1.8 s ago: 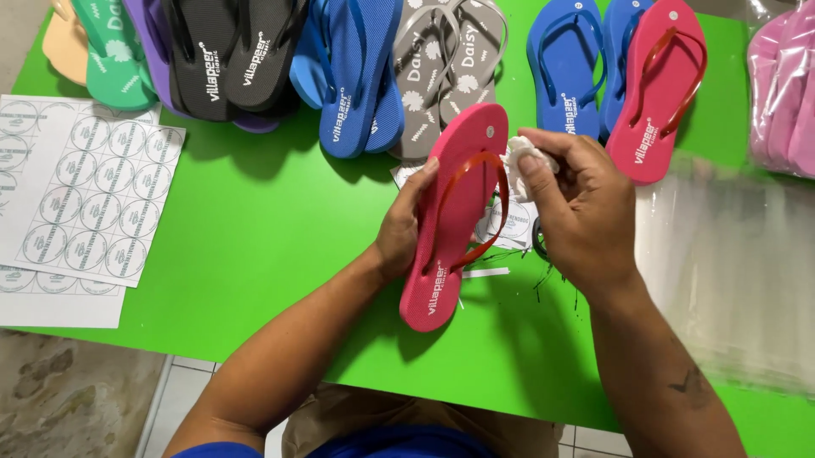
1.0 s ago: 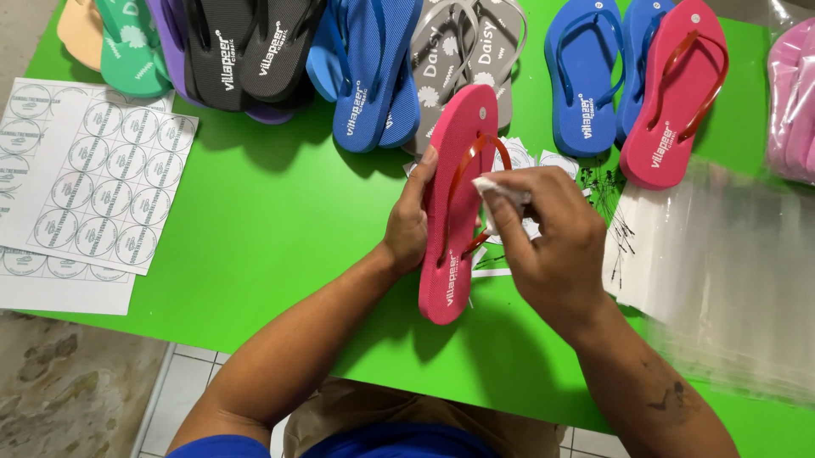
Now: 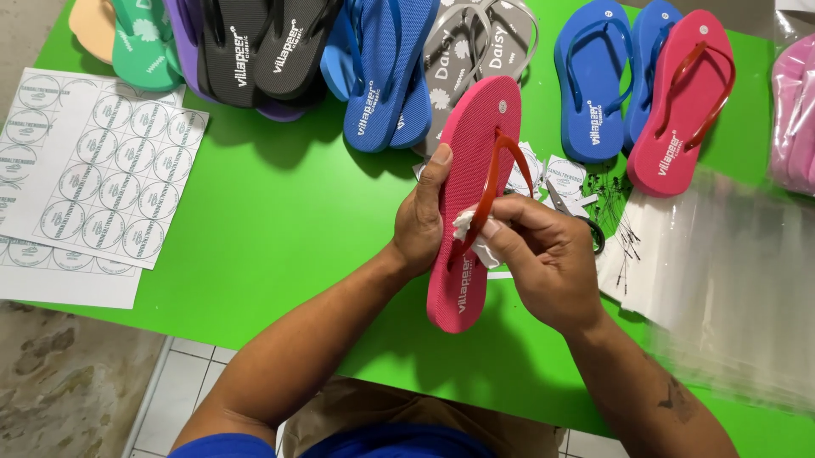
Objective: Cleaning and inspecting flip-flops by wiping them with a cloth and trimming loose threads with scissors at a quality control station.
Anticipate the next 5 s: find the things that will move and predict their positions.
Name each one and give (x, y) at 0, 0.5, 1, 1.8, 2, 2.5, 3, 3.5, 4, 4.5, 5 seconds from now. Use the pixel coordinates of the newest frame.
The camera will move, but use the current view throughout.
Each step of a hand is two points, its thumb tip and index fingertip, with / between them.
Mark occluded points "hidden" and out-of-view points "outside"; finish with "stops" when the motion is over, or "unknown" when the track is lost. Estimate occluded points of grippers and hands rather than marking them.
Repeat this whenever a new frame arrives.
red flip-flop: (474, 201) (468, 203) (494, 209) (496, 231) (492, 229) (511, 237) (509, 236) (512, 230) (510, 232) (514, 227) (518, 221)
crumpled white cloth: (475, 234) (498, 226) (582, 154) (512, 204) (499, 208) (597, 150) (561, 180) (636, 141) (558, 177) (570, 165) (614, 145)
left hand: (445, 174)/(475, 158) (438, 134)/(497, 145) (513, 222)/(516, 199) (524, 254)/(521, 236) (519, 255)/(520, 236) (533, 263)/(528, 238) (531, 263)/(526, 242) (528, 256)/(524, 226) (524, 257)/(527, 227) (529, 255)/(531, 227) (527, 251)/(524, 226)
right hand: (484, 223)/(467, 220) (505, 219)/(491, 202) (581, 154)/(598, 125) (517, 206)/(505, 186) (508, 205)/(490, 194) (590, 149)/(591, 133) (547, 180)/(548, 163) (606, 138)/(637, 121) (559, 180)/(554, 161) (556, 163)/(572, 146) (596, 137)/(619, 135)

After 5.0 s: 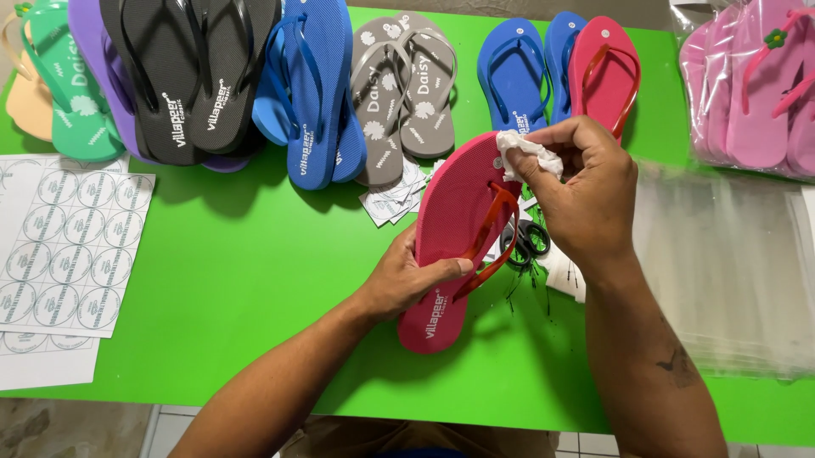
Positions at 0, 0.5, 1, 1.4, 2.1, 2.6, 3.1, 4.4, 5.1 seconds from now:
red flip-flop: (458, 235) (453, 232) (459, 237) (458, 237) (438, 230) (439, 205) (435, 210) (415, 195) (421, 203)
crumpled white cloth: (527, 154) (484, 171) (473, 169) (482, 168) (434, 196) (479, 175) (453, 173) (434, 197) (429, 201)
left hand: (470, 264)/(466, 240) (456, 264)/(459, 223) (468, 263)/(467, 228) (467, 261)/(464, 210) (468, 260)/(456, 211) (449, 242)/(450, 211) (410, 210)/(444, 202) (415, 226)/(415, 212) (420, 230)/(422, 213)
right hand: (510, 149)/(529, 144) (490, 172)/(490, 164) (478, 167)/(495, 160) (474, 179)/(488, 164) (440, 199)/(433, 200) (486, 182)/(499, 168) (461, 183)/(466, 175) (445, 194)/(437, 185) (440, 195)/(443, 191)

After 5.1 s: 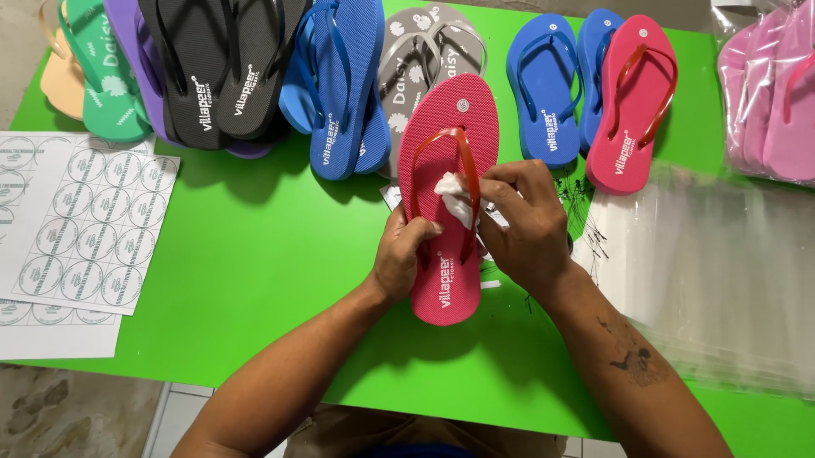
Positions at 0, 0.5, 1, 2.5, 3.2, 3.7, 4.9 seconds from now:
red flip-flop: (443, 198) (464, 212) (459, 208) (497, 198) (489, 189) (497, 190) (476, 170)
crumpled white cloth: (455, 196) (520, 156) (509, 153) (605, 175) (490, 209) (504, 208) (468, 228)
left hand: (440, 225)/(444, 208) (477, 243)/(481, 229) (453, 231)/(458, 219) (464, 187)/(505, 228) (459, 195)/(505, 205) (468, 207)/(507, 213) (435, 178)/(470, 197)
right hand: (466, 190)/(469, 186) (515, 148)/(531, 140) (503, 157)/(513, 142) (604, 173)/(615, 174) (501, 206)/(498, 196) (515, 201)/(515, 194) (484, 225)/(467, 221)

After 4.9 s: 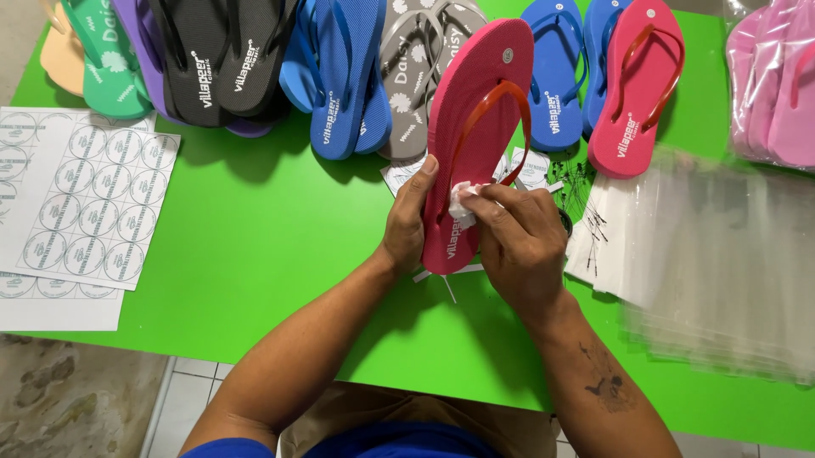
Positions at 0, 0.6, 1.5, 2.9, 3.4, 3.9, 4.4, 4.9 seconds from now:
red flip-flop: (474, 145) (457, 134) (431, 126) (423, 127) (490, 208) (485, 201) (455, 162) (416, 135)
crumpled white cloth: (465, 204) (460, 207) (420, 257) (443, 251) (605, 158) (568, 164) (492, 192) (472, 203)
left hand: (432, 153)/(467, 172) (417, 139)/(458, 166) (391, 135)/(449, 142) (419, 138)/(430, 136) (482, 235)/(481, 224) (493, 236)/(488, 224) (467, 189)/(455, 180) (438, 160)/(420, 155)
right hand: (481, 201)/(464, 197) (476, 211)/(477, 199) (425, 249)/(424, 239) (457, 241)/(449, 230) (610, 157)/(626, 149) (559, 154)/(545, 164) (485, 189)/(477, 206) (464, 205)/(469, 226)

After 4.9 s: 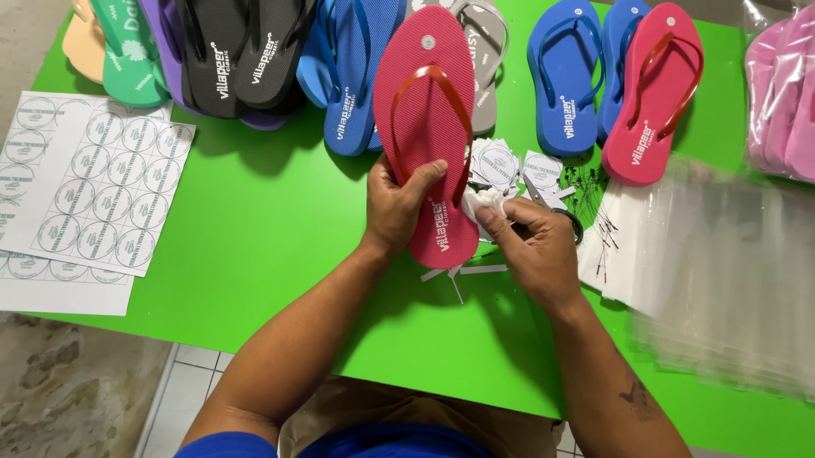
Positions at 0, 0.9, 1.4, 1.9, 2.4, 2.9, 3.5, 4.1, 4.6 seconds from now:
red flip-flop: (430, 135) (486, 196) (449, 148) (468, 188) (478, 224) (467, 264) (474, 200) (419, 132) (424, 162)
crumpled white cloth: (484, 205) (570, 163) (485, 199) (577, 172) (591, 166) (537, 209) (570, 177) (478, 201) (507, 202)
left hand: (451, 160)/(433, 155) (484, 221)/(478, 207) (463, 173)/(447, 165) (463, 209)/(469, 164) (467, 239)/(487, 201) (457, 275)/(481, 251) (462, 222)/(479, 179) (438, 159)/(410, 125) (369, 114)/(389, 125)
right hand: (476, 207)/(479, 228) (565, 168)/(572, 161) (487, 206)/(488, 196) (578, 174)/(576, 167) (592, 165)/(591, 155) (530, 198)/(522, 201) (582, 167)/(582, 169) (473, 214)/(481, 195) (503, 207)/(506, 196)

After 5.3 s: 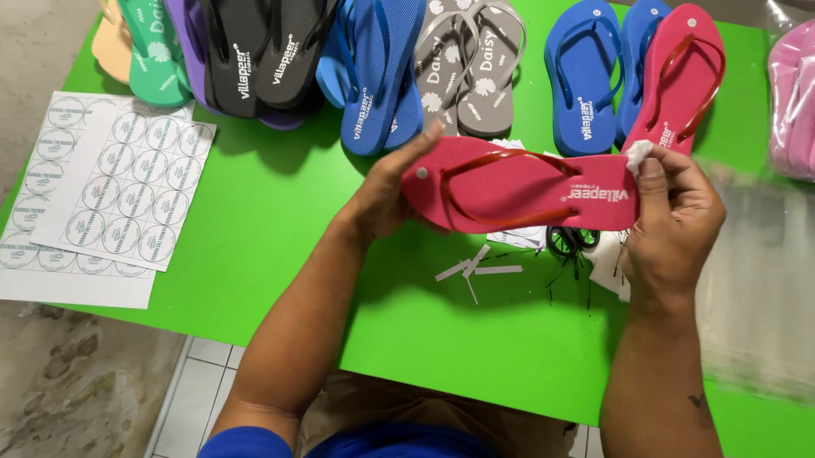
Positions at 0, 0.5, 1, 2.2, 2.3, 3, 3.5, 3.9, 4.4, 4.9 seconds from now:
red flip-flop: (516, 188) (531, 188) (556, 221) (517, 125) (500, 113) (523, 127) (496, 150) (437, 157) (389, 193) (306, 244)
crumpled white cloth: (638, 155) (666, 150) (679, 156) (560, 172) (552, 177) (619, 200) (605, 218) (542, 232) (528, 235) (530, 235)
left hand: (426, 129)/(463, 145) (469, 156)/(474, 163) (500, 225)/(503, 227) (471, 167)/(481, 166) (459, 161)/(472, 158) (455, 159)/(459, 157) (414, 117)/(436, 116) (372, 97)/(398, 100) (368, 111)/(370, 117) (293, 145)/(294, 144)
right hand: (649, 159)/(649, 149) (677, 155)/(676, 156) (695, 153)/(694, 159) (556, 183)/(568, 180) (542, 189)/(556, 185) (627, 190)/(617, 176) (594, 173)/(575, 181) (487, 231)/(484, 227) (516, 227)/(487, 232) (506, 223)/(485, 230)

